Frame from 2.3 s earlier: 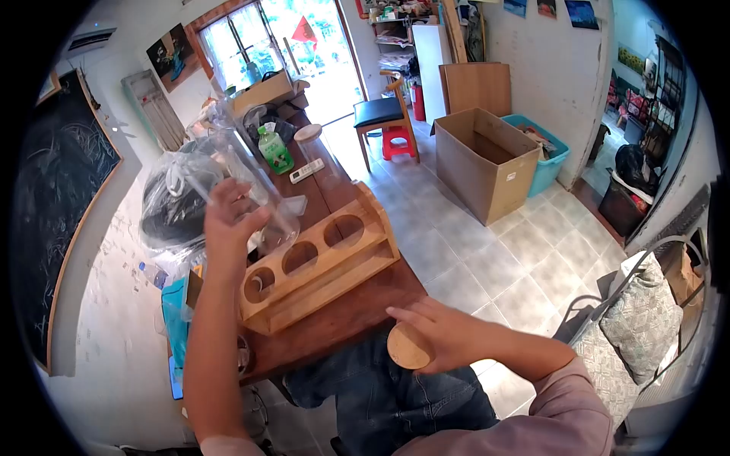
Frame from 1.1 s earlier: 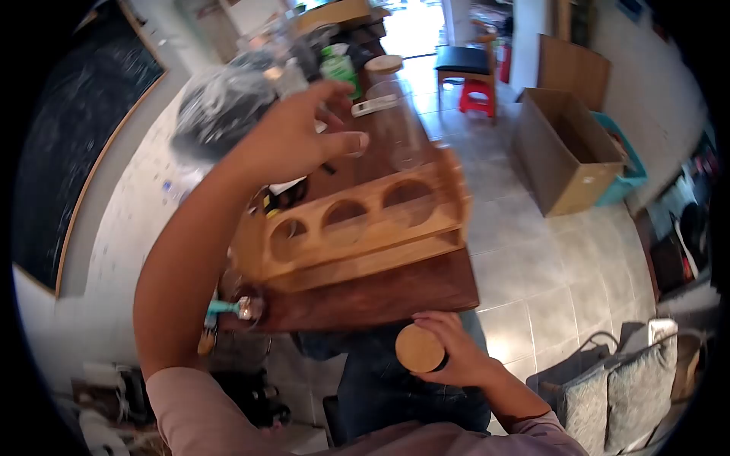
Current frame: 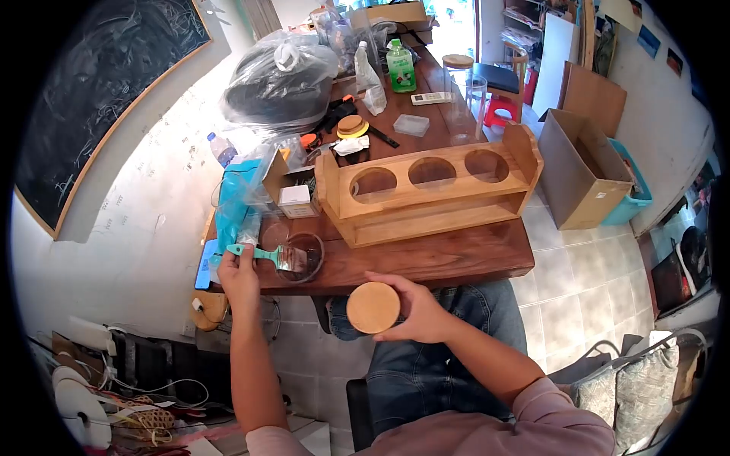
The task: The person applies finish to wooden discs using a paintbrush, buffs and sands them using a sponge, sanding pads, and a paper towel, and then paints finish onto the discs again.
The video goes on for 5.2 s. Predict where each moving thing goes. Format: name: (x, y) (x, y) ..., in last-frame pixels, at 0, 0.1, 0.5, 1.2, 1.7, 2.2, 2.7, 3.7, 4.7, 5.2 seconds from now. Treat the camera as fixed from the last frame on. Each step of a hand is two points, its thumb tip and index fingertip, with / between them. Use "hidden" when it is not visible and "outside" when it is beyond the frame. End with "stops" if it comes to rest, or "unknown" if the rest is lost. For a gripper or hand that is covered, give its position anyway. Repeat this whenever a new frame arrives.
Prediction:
round wooden disc lid: (373, 308) (354, 307) (327, 284) (323, 281) (322, 287) (321, 286) (320, 281) (354, 298) (406, 328) (422, 338)
teal-handled paintbrush: (269, 255) (259, 255) (267, 254) (278, 253) (252, 251) (237, 248) (257, 281) (283, 296) (358, 345) (351, 349)
left hand: (248, 245)/(250, 248) (241, 243)/(244, 247) (247, 243)/(249, 247) (258, 237)/(260, 240) (235, 237)/(237, 241) (225, 236)/(228, 239) (250, 289)/(249, 282) (261, 313)/(260, 304) (370, 379)/(354, 363) (356, 379)/(345, 365)
right hand: (378, 340)/(369, 279) (360, 337)/(349, 279) (331, 308)/(323, 266) (329, 299)/(321, 268) (327, 308)/(318, 271) (326, 309)/(317, 271) (323, 302)/(317, 266) (361, 331)/(351, 271) (412, 360)/(406, 289) (433, 368)/(412, 302)

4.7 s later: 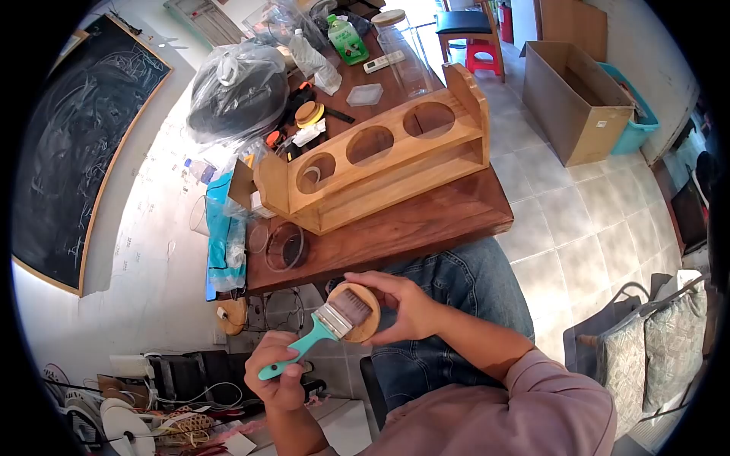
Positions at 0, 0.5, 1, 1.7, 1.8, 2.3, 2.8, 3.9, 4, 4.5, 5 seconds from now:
round wooden disc lid: (355, 312) (369, 322) (372, 323) (381, 315) (377, 319) (378, 323) (382, 322) (378, 325) (377, 330) (374, 326) (374, 321)
teal-handled paintbrush: (316, 333) (312, 337) (304, 353) (310, 359) (319, 355) (339, 353) (338, 361) (297, 358) (306, 361) stops
left hand: (298, 369)/(290, 353) (283, 369)/(280, 356) (275, 385)/(271, 372) (278, 393)/(274, 373) (290, 392)/(285, 373) (313, 395)/(304, 371) (315, 401)/(304, 379) (266, 393)/(266, 371) (281, 400)/(277, 374) (281, 390)/(275, 373) (290, 387)/(282, 370)
right hand: (367, 344)/(349, 274) (387, 351)/(353, 287) (396, 353)/(355, 293) (422, 324)/(357, 290) (417, 330)/(353, 296) (419, 334)/(354, 299) (422, 333)/(356, 298) (416, 310)/(355, 310) (410, 314)/(353, 316) (410, 319)/(351, 309) (408, 341)/(359, 291)

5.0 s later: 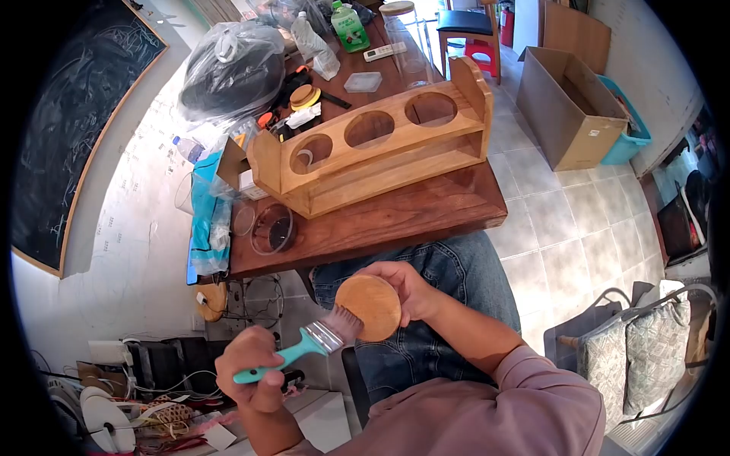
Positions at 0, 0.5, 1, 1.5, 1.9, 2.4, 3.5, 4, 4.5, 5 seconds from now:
round wooden disc lid: (367, 308) (363, 298) (366, 293) (368, 295) (368, 278) (383, 259) (484, 194) (481, 190) (469, 206) (470, 192)
teal-handled paintbrush: (301, 347) (322, 338) (321, 344) (301, 338) (246, 241) (258, 230) stops
round wooden disc lid: (302, 95) (302, 95) (302, 95) (302, 95) (302, 95) (302, 95) (305, 92) (300, 84) (274, 38) (271, 43)
left hand: (282, 376)/(272, 358) (299, 375)/(292, 355) (298, 380)/(291, 361) (272, 368)/(270, 353) (224, 253)/(226, 245) (228, 248)/(216, 243) (303, 98)/(305, 78) (301, 86)/(300, 71) (258, 25)/(291, 24) (254, 30)/(295, 17)
right hand: (403, 330)/(352, 276) (388, 334)/(358, 263) (393, 328)/(362, 259) (402, 321)/(358, 265) (399, 294)/(359, 249) (417, 273)/(374, 233) (495, 195)/(469, 175) (506, 200)/(467, 169) (488, 216)/(459, 185) (503, 217)/(461, 173)

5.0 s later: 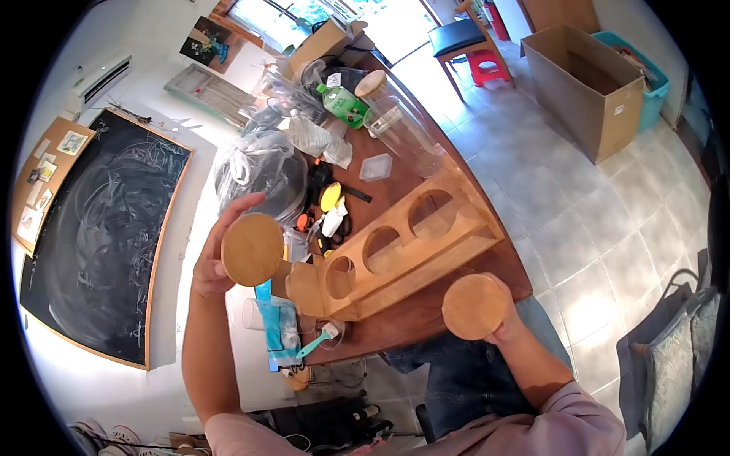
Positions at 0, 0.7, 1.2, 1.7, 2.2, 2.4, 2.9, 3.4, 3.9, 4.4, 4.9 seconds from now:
round wooden disc lid: (474, 307) (473, 306) (480, 315) (485, 309) (486, 309) (484, 303) (469, 298) (419, 374) (395, 421) (392, 424) (387, 425)
round wooden disc lid: (252, 249) (229, 308) (304, 228) (329, 218) stops
round yellow sponge pad: (331, 197) (331, 197) (331, 197) (331, 197) (331, 191) (334, 192) (292, 201) (377, 386) (385, 422) (394, 439) (407, 440)
left hand: (229, 269)/(262, 195) (226, 327)/(218, 273) (298, 241)/(299, 204) (324, 227)/(324, 198) (332, 199)/(316, 186) (340, 194)/(317, 185) (306, 220)/(283, 183) (360, 397)/(350, 388) (365, 442)/(371, 435) (371, 455)/(374, 448) outside/(392, 454)
right hand: (503, 333)/(469, 279) (497, 332)/(469, 278) (503, 345)/(471, 279) (490, 283)/(476, 279) (501, 305)/(473, 278) (501, 305)/(473, 270) (481, 320)/(463, 265) (437, 402)/(416, 341) (410, 441)/(387, 394) (409, 444)/(383, 405) (411, 440)/(381, 411)

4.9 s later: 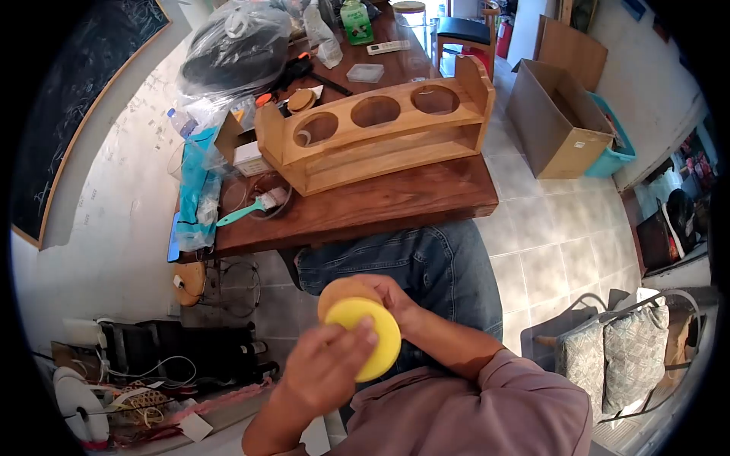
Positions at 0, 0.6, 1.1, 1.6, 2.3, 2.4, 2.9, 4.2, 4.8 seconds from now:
round wooden disc lid: (348, 303) (362, 326) (358, 308) (380, 308) (361, 292) (359, 289) (363, 287) (424, 238) (451, 240)
round yellow sponge pad: (363, 339) (339, 318) (366, 352) (294, 345) (326, 330) (311, 330) (325, 337) (230, 231) (230, 231)
left hand: (347, 355)/(370, 336) (332, 344)/(349, 320) (359, 372)/(376, 356) (290, 348)/(287, 329) (327, 337)/(315, 317) (306, 332)/(295, 311) (319, 340)/(308, 320) (326, 258)/(317, 258) (352, 224)/(341, 218)
right hand: (388, 322)/(335, 287) (391, 328)/(336, 301) (397, 317)/(338, 296) (422, 312)/(357, 285) (372, 330)/(367, 260) (368, 324)/(368, 261) (369, 323)/(375, 260) (447, 273)/(425, 210) (473, 277)/(448, 210)

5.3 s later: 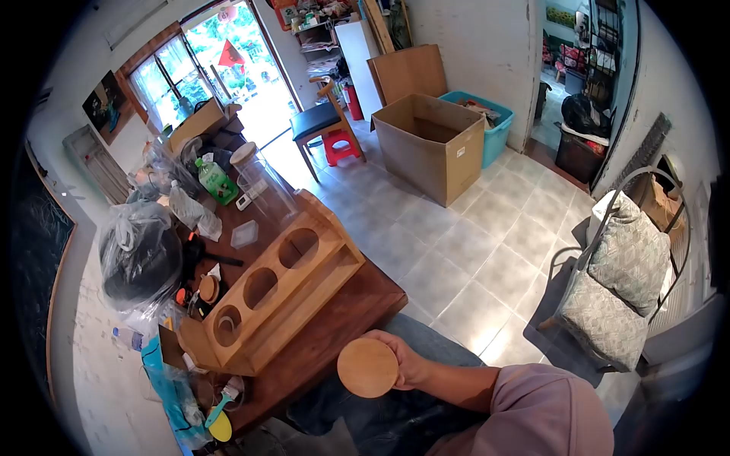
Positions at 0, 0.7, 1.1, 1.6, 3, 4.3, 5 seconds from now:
round wooden disc lid: (367, 367) (374, 336) (340, 286) (336, 284) (350, 382) (347, 338) (327, 339)
round wooden disc lid: (209, 288) (209, 288) (209, 287) (208, 286) outside outside (324, 451)
left hand: (271, 413)/(259, 413) (175, 302)/(168, 288) (203, 293)/(201, 269) (207, 293)/(201, 269) outside/(187, 434) outside/(300, 435) outside/(309, 430)
right hand: (401, 383)/(355, 342) (399, 355)/(366, 324) (397, 318)/(351, 285) (393, 321)/(351, 283) (390, 377)/(350, 352) (376, 333)/(353, 336) (350, 430)/(335, 386)

